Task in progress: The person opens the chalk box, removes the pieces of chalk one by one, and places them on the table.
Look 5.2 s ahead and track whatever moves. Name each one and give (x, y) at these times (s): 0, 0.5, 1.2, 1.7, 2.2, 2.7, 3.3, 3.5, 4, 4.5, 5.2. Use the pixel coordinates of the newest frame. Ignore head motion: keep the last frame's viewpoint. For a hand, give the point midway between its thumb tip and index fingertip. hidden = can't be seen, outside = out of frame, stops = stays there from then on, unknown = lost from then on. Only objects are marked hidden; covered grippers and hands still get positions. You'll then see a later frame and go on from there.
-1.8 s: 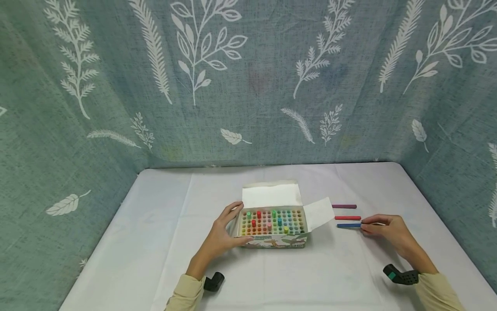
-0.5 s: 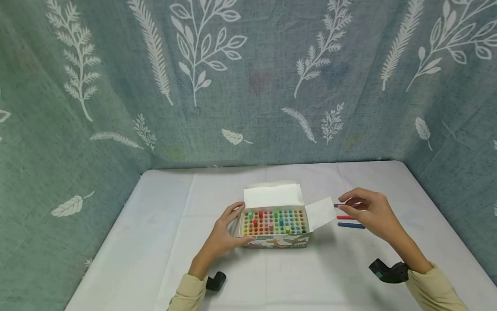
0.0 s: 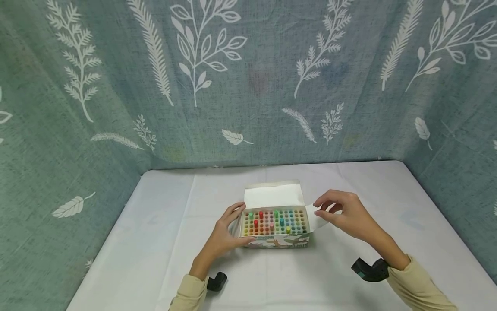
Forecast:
yellow chalk stick: (288, 231) (288, 231) hidden hidden hidden (291, 223) (297, 215) (303, 215) (321, 214) (339, 219) (352, 228)
right hand: (306, 210) (285, 220) (275, 229) (275, 230) (275, 224) (285, 214) (298, 212) (303, 212) (322, 210) (343, 214) (355, 224)

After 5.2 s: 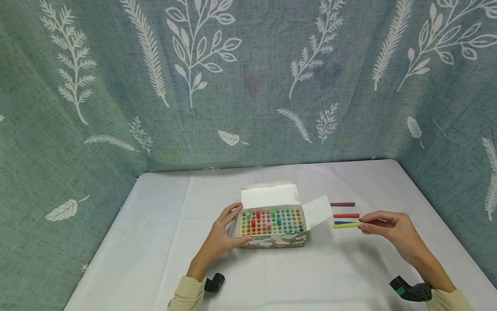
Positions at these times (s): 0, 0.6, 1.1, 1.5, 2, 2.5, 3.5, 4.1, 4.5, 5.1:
right hand: (351, 221) (352, 226) (350, 227) (351, 229) (349, 226) (336, 213) (294, 207) (272, 217) (266, 222) (264, 222)

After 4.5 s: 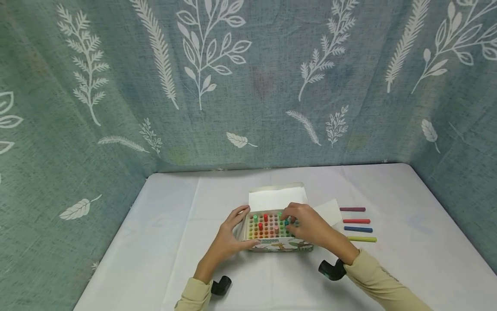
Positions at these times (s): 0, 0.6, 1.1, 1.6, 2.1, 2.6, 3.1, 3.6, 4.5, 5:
teal chalk stick: (287, 224) (287, 223) (286, 222) (287, 217) (288, 212) (310, 194) (331, 189) (345, 187) (349, 195) (351, 203)
right hand: (273, 225) (272, 225) (274, 223) (274, 222) (279, 207) (310, 188) (332, 184) (346, 182) (349, 190) (350, 197)

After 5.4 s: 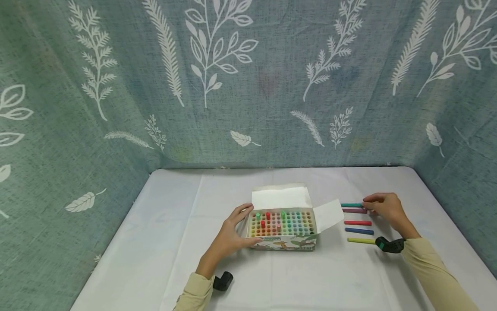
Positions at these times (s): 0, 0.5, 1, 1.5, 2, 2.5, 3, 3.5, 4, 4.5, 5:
light green chalk stick: (283, 216) (283, 216) (283, 216) (283, 216) (283, 216) (283, 216) (284, 215) (285, 214) (290, 203) (306, 196) (326, 189)
right hand: (353, 201) (345, 192) (326, 189) (301, 197) (279, 207) (271, 212) (269, 216) (271, 208) (283, 199) (304, 190) (326, 185)

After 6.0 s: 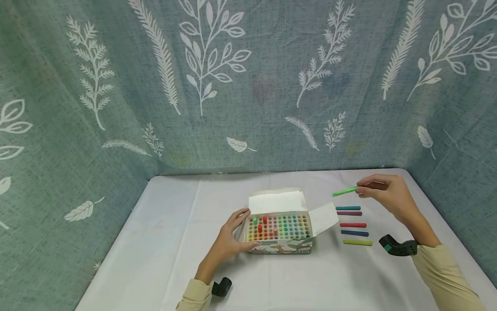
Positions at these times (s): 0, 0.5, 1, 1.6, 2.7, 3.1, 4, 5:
light green chalk stick: (346, 191) (357, 193) (368, 195) (373, 201) (371, 206) stops
right hand: (346, 187) (359, 189) (371, 191) (377, 198) (377, 203) (378, 195) (339, 194) (287, 216)

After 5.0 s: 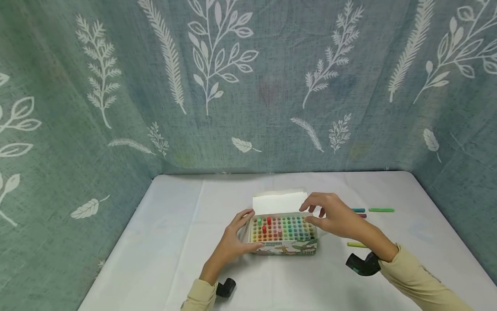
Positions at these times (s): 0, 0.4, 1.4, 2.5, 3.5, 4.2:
pink chalk stick: (280, 234) (280, 234) (280, 232) (280, 228) (315, 203) (346, 198)
right hand: (293, 217) (279, 223) (266, 234) (269, 221) (315, 198) (347, 194)

